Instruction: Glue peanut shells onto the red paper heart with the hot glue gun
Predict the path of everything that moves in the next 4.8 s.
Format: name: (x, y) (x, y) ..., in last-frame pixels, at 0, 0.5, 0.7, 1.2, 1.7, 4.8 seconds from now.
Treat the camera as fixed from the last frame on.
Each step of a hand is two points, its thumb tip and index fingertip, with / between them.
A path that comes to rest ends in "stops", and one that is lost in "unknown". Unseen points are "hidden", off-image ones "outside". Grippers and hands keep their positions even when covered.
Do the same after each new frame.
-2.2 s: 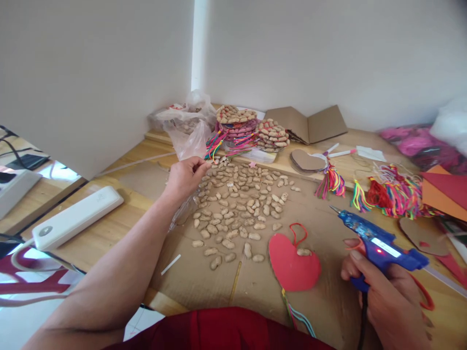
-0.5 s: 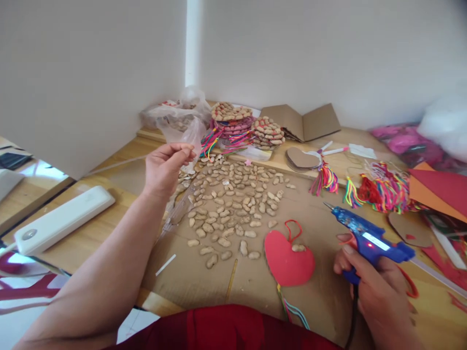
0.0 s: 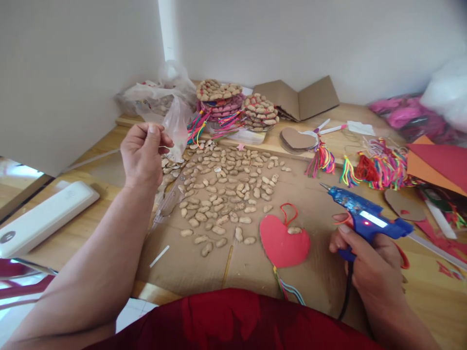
left hand: (158, 123)/(161, 132) (145, 118)/(159, 136) (191, 146)/(187, 142) (215, 197)/(229, 194) (213, 196)/(225, 194) (202, 183)/(216, 177)

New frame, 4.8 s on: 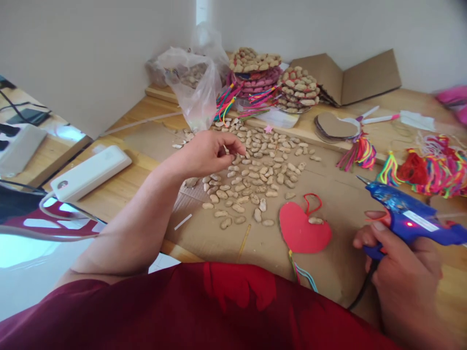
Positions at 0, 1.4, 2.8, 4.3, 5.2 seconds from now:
left hand: (230, 159)/(243, 156) (227, 171)/(235, 171) (225, 177)/(228, 177) (263, 201)/(267, 208) (277, 184)/(270, 185)

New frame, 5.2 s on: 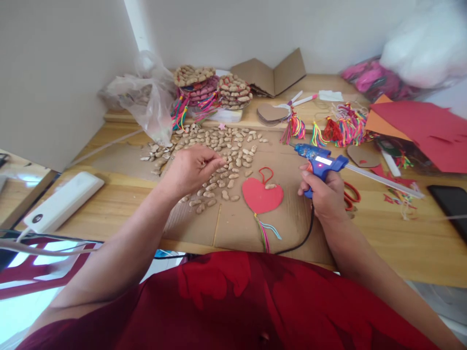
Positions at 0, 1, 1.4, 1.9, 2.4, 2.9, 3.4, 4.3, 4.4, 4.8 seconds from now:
left hand: (224, 162)/(223, 166) (233, 159)/(230, 165) (233, 162)/(229, 169) (234, 171)/(237, 170) (228, 162)/(233, 158) (231, 170)/(240, 162) (235, 175)/(242, 164) (235, 168)/(240, 160) (232, 161)/(235, 158) (219, 149)/(224, 149)

